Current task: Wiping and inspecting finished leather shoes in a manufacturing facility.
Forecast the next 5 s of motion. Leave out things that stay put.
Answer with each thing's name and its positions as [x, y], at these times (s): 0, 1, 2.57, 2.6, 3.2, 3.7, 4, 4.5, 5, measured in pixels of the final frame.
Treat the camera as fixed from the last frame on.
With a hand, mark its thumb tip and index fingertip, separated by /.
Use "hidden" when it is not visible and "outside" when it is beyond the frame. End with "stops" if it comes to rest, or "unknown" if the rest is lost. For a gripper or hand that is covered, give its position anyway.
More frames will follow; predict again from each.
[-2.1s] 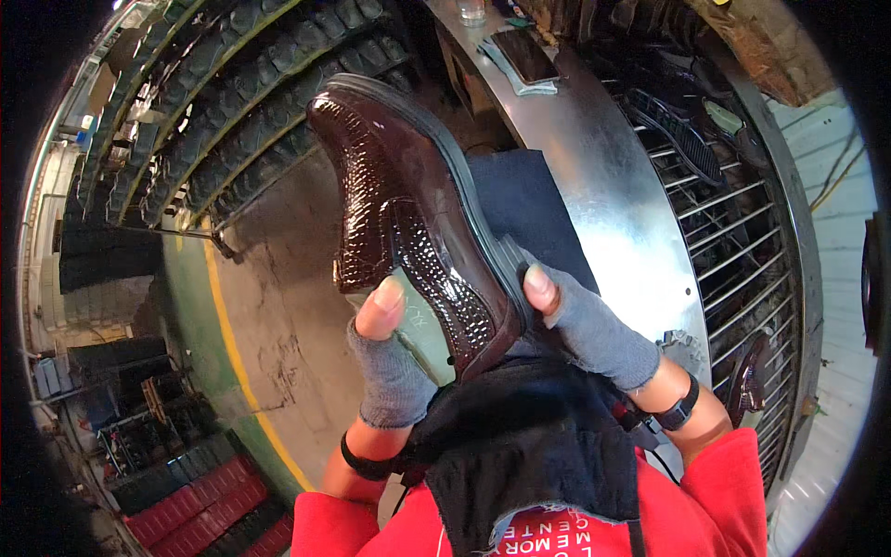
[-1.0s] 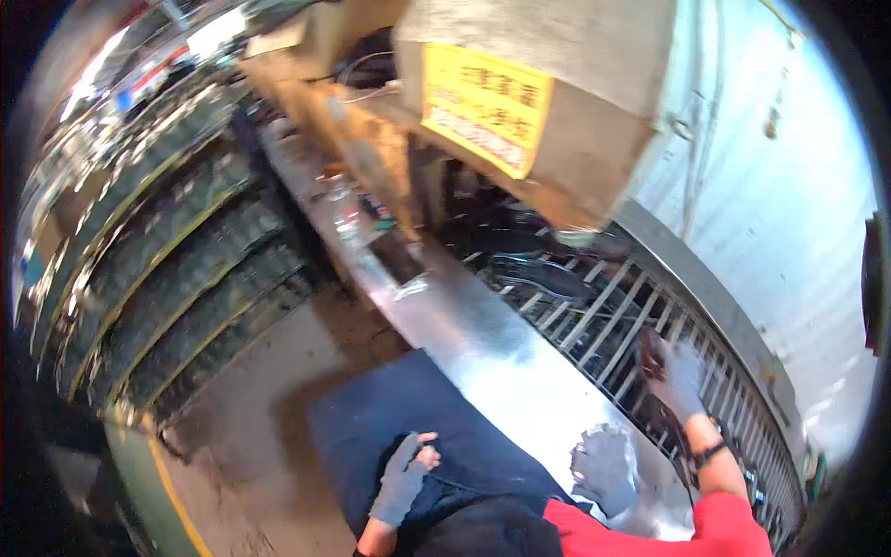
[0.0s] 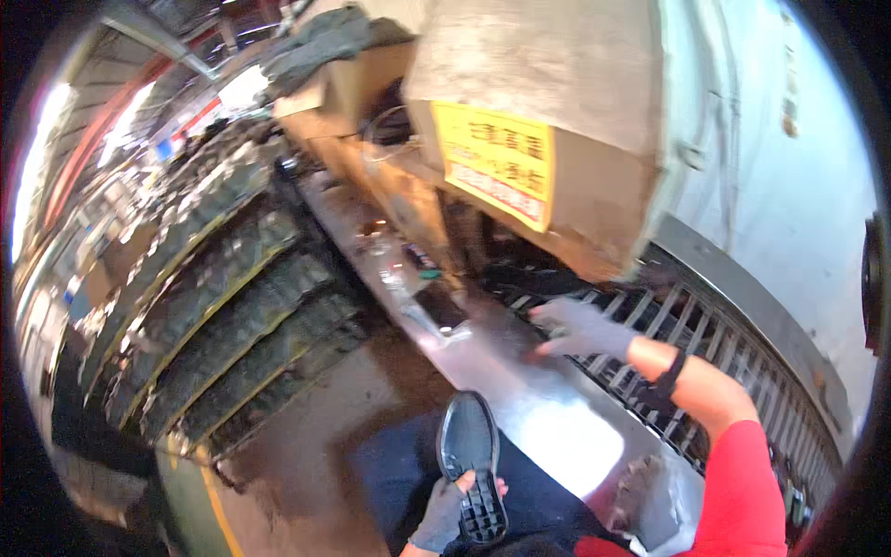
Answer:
black rubber sole: [471, 464] [475, 472] [404, 472] [401, 477] [385, 488] [399, 495] [394, 497] [462, 498] [434, 506]
glossy brown leather shoe upper on a last: [632, 305] [661, 335] [471, 486] [470, 491] [457, 509] [440, 528] [427, 531] [508, 482] [482, 491]
left hand: [472, 473]/[490, 473] [486, 472]/[501, 469] [372, 441]/[401, 413] [368, 442]/[400, 414] [423, 509]/[417, 440] [439, 535]/[399, 472] outside/[335, 483] [446, 485]/[456, 439] [428, 499]/[446, 471]
right hand: [543, 353]/[537, 313] [680, 332]/[688, 310] [498, 466]/[475, 478] [491, 470]/[471, 482] [485, 487]/[464, 497] [479, 513]/[467, 520] [525, 501]/[499, 513] [517, 512]/[487, 456] [488, 525]/[472, 468]

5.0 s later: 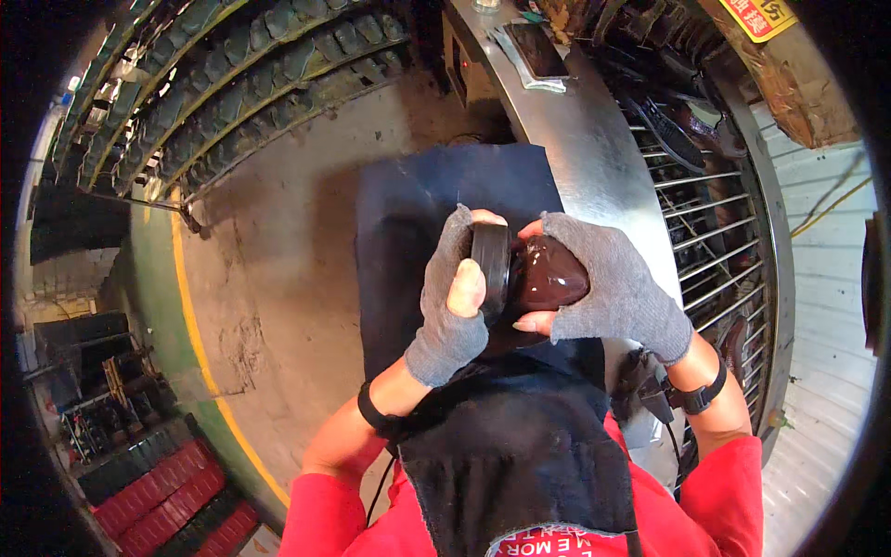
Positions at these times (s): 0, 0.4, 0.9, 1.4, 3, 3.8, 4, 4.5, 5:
black rubber sole: [490, 274] [481, 329] [485, 391] [465, 342] [462, 196] [461, 312] [440, 295] [440, 178] [584, 233]
glossy brown leather shoe upper on a last: [546, 276] [529, 345] [536, 397] [521, 347] [490, 299] [502, 306] [481, 298] [475, 172] [629, 233]
left hand: [472, 261]/[495, 228] [484, 368]/[491, 275] [472, 298]/[497, 345] [461, 237]/[490, 279] [407, 288]/[451, 224] [465, 150]/[496, 165] [450, 243]/[422, 192] [440, 222]/[449, 208] [516, 268]/[532, 247]
right hand: [527, 331]/[533, 237] [508, 393]/[517, 298] [524, 454]/[528, 348] [514, 376]/[518, 293] [463, 314]/[492, 161] [553, 252]/[500, 272] [517, 330]/[499, 287] [495, 200]/[482, 200] [661, 242]/[622, 236]

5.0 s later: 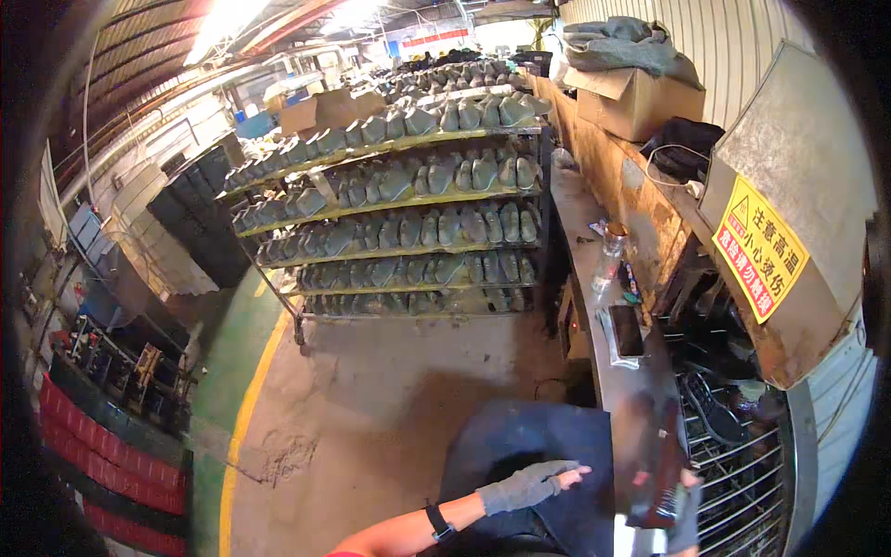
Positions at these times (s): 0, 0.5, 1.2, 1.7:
glossy brown leather shoe upper on a last: [657, 466] [751, 513] [751, 513] hidden
black rubber sole: [713, 408] [713, 408] [587, 472] [541, 476]
left hand: [571, 483]/[586, 472] [549, 462]/[555, 460] [601, 476]/[613, 471] [547, 478]/[553, 466]
right hand: [681, 473]/[654, 470] [713, 482]/[733, 464] [677, 403]/[657, 424] [698, 424]/[711, 423]

